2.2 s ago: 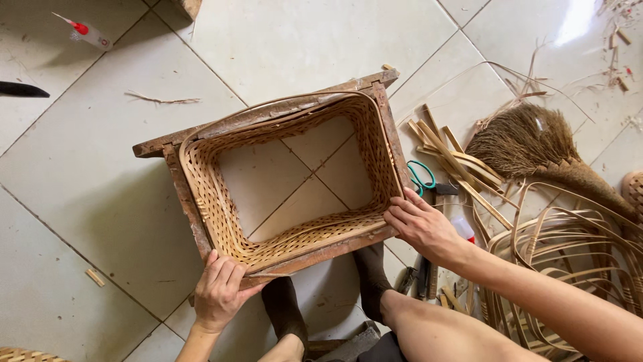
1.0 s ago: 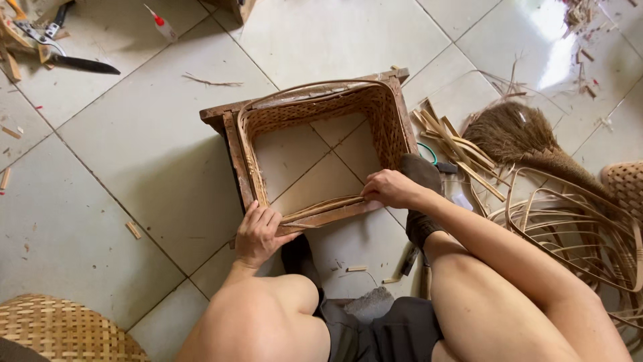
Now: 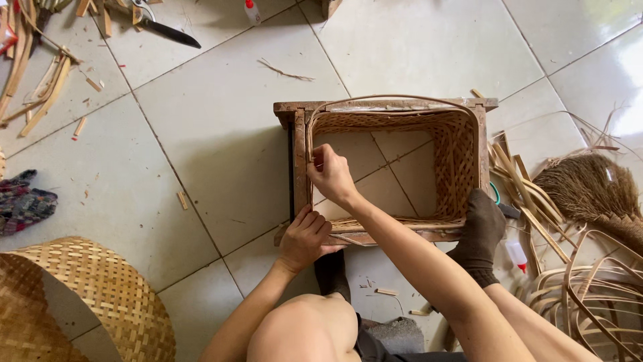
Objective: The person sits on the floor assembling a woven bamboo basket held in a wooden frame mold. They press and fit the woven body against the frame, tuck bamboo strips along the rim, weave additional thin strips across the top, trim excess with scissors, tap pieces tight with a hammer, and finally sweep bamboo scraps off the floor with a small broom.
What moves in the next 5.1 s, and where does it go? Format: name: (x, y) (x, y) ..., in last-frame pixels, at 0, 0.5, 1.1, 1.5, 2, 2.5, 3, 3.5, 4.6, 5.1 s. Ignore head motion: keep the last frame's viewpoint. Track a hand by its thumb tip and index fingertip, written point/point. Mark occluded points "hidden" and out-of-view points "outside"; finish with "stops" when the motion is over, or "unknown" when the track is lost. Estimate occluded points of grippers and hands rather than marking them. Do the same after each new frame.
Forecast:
wooden frame mold: (388, 171) (390, 165) (403, 160) (402, 166) (402, 166) (402, 166) (402, 166) (402, 166) (391, 182) (420, 141)
rectangular woven bamboo basket: (392, 171) (394, 168) (395, 168) (395, 169) (393, 171) (380, 175) (377, 176) (374, 178) (378, 177) (395, 166)
left hand: (342, 246)/(325, 227) (341, 244)/(327, 223) (345, 237)/(331, 220) (314, 148)/(297, 143) (333, 136)/(338, 121) (393, 132)/(397, 129) (392, 134)/(399, 129) (391, 151)/(390, 147) (390, 145)/(387, 139) (416, 131)/(401, 83)
right hand: (310, 164)/(316, 155) (309, 164)/(315, 150) (398, 117)/(389, 111) (396, 137)/(392, 131) (389, 134)/(387, 129) (469, 165)/(487, 156) (469, 181)/(484, 167) (468, 180)/(474, 168) (515, 236)/(490, 213) (409, 228)/(408, 217)

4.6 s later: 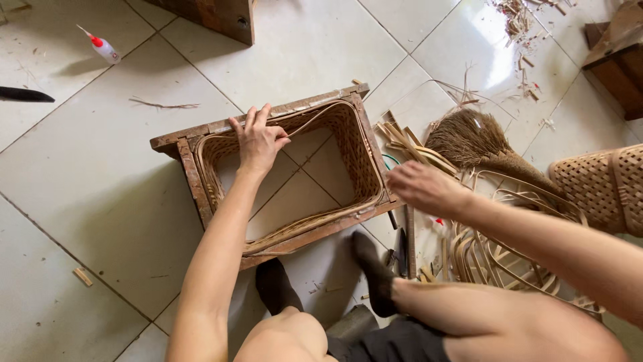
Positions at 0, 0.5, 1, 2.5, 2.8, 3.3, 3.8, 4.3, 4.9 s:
wooden frame mold: (285, 176) (297, 145) (300, 132) (293, 162) (290, 165) (282, 168) (271, 150) (268, 146) (276, 189)
rectangular woven bamboo basket: (288, 176) (299, 172) (303, 166) (285, 177) (281, 178) (273, 178) (265, 152) (267, 143) (276, 188)
long wide bamboo strip: hidden hidden hidden hidden hidden (434, 147) (421, 157) (509, 162) (305, 125)
left hand: (289, 143)/(285, 138) (308, 124)/(280, 84) (310, 116)/(281, 94) (332, 200)/(329, 196) (333, 200)/(327, 197) (331, 228)/(326, 196) (282, 218)/(295, 176) (332, 203)/(333, 197) (360, 194)/(355, 167)
right hand: (412, 190)/(388, 177) (328, 213)/(325, 204) (302, 203)/(308, 195) (382, 189)/(385, 186) (382, 199)/(384, 191) (380, 194)/(369, 182) (441, 195)/(446, 187) (559, 171)/(564, 171) (278, 95)/(290, 96)

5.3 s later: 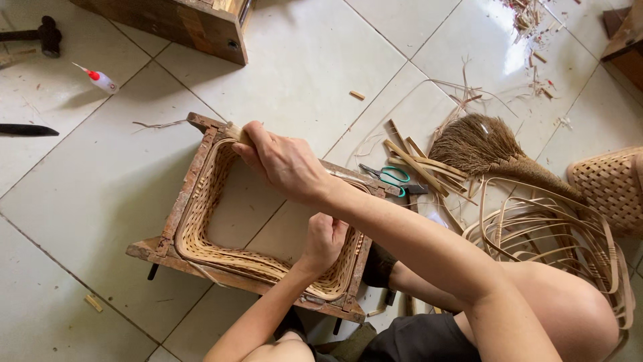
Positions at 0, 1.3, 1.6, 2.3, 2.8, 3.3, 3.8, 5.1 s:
long wide bamboo strip: (286, 179) (279, 168) (291, 178) (286, 126) stops
long thin bamboo strip: hidden hidden (447, 154) (454, 99) (311, 248) (299, 234) hidden (248, 206)
left hand: (345, 213)/(343, 212) (323, 182)/(324, 185) (348, 227)/(343, 221) (349, 256)/(346, 218) (334, 251)/(333, 238) (327, 245)/(324, 241) (326, 250)/(326, 251) (312, 215)/(305, 199)
right hand: (238, 146)/(253, 142) (283, 172)/(272, 152) (427, 143)/(427, 139) (439, 88)/(443, 82) (208, 219)/(219, 204) (210, 192)/(215, 177) (220, 181)/(229, 180) (237, 188)/(234, 184)

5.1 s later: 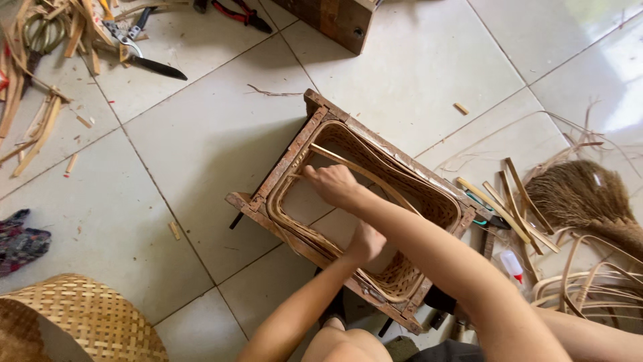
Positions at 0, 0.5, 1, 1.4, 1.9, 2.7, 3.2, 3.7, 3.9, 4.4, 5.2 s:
wooden frame mold: (362, 211) (362, 213) (377, 160) (387, 148) (385, 179) (384, 181) (385, 181) (385, 180) (384, 181) (394, 173) (394, 173)
rectangular woven bamboo basket: (362, 211) (362, 213) (377, 158) (387, 146) (385, 180) (384, 181) (385, 181) (385, 180) (384, 181) (394, 173) (394, 173)
long thin bamboo strip: (347, 201) (407, 156) stops
short bamboo strip: hidden hidden hidden hidden (524, 192) (520, 204) (514, 168) (449, 185) (441, 190) stops
left hand: (389, 225)/(386, 207) (318, 278)/(338, 244) (369, 230)/(372, 200) (376, 227)/(376, 196) (397, 259)/(403, 226) (402, 261)/(409, 232) (405, 259)/(408, 236) (406, 259)/(407, 236) (409, 263)/(404, 238) (397, 136)/(399, 128) (393, 149)/(398, 131)
right hand: (321, 177)/(318, 172) (392, 322)/(387, 297) (453, 232)/(438, 206) (457, 208)/(442, 205) (455, 233)/(451, 228) (488, 184)/(495, 178) (524, 122)/(512, 117) (446, 138)/(439, 140) (433, 144)/(428, 148) (425, 147)/(430, 149) (414, 153)/(416, 148)

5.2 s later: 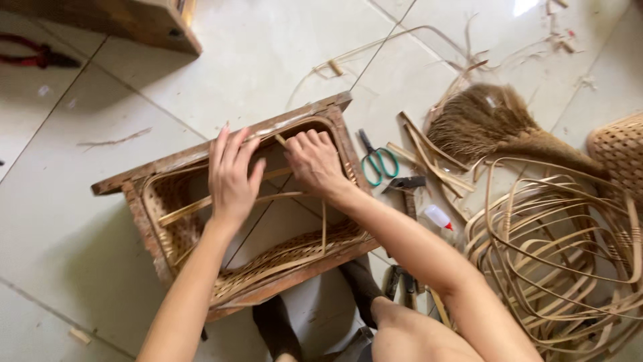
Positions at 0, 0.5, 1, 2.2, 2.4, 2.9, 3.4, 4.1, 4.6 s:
short bamboo strip: (321, 196) (318, 180) stops
short bamboo strip: hidden (429, 150) (344, 175) (302, 191) (302, 192) (294, 190) stops
short bamboo strip: hidden hidden hidden hidden hidden hidden hidden (413, 84) (275, 201)
left hand: (262, 162)/(255, 141) (301, 282)/(289, 258) (302, 277)/(285, 261) (244, 144)/(242, 140) (243, 142)/(240, 139) (225, 153)/(220, 146) (218, 152)/(214, 150) (286, 284)/(270, 265) (281, 286)/(266, 270)
right hand: (289, 154)/(292, 147) (411, 131)/(413, 125) (330, 106)/(319, 106) (269, 151)/(275, 147) (268, 152)/(275, 146) (262, 146)/(252, 125) (251, 145)/(241, 120) (407, 65)/(406, 61) (254, 141)/(252, 145)

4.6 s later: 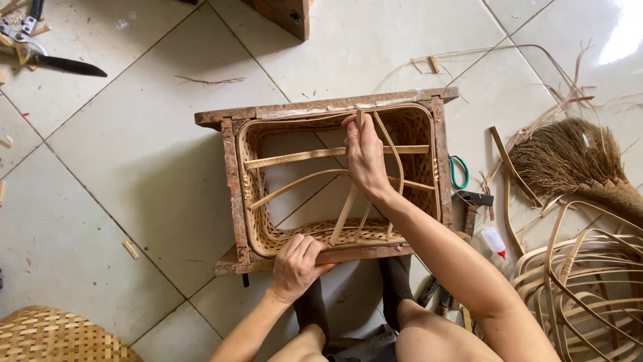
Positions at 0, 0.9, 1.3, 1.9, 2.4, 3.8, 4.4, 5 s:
wooden frame mold: (336, 183) (336, 183) (336, 183) (336, 183) (336, 183) (329, 188) (346, 175) (343, 170)
rectangular woven bamboo basket: (336, 183) (336, 183) (336, 183) (336, 183) (336, 183) (329, 188) (346, 175) (343, 170)
short bamboo strip: (514, 171) (514, 171) (514, 171) (517, 91) (321, 181) stops
hammer with wooden handle: (468, 229) (468, 229) (468, 229) (468, 229) (468, 229) (470, 249) (496, 199) (276, 141)
left hand: (330, 265)/(322, 247) (314, 115)/(312, 113) (299, 125)/(303, 120) (289, 121)/(289, 114) (289, 119)/(286, 114) (250, 229)/(236, 198) (260, 223)/(237, 188) (250, 208)/(238, 184)
right hand: (352, 120)/(345, 124) (332, 137)/(335, 136) (387, 113)/(373, 106) (515, 62)/(513, 57) (317, 108)/(305, 120) (471, 218)/(482, 219) (488, 202)/(482, 181) (300, 154)/(285, 118)

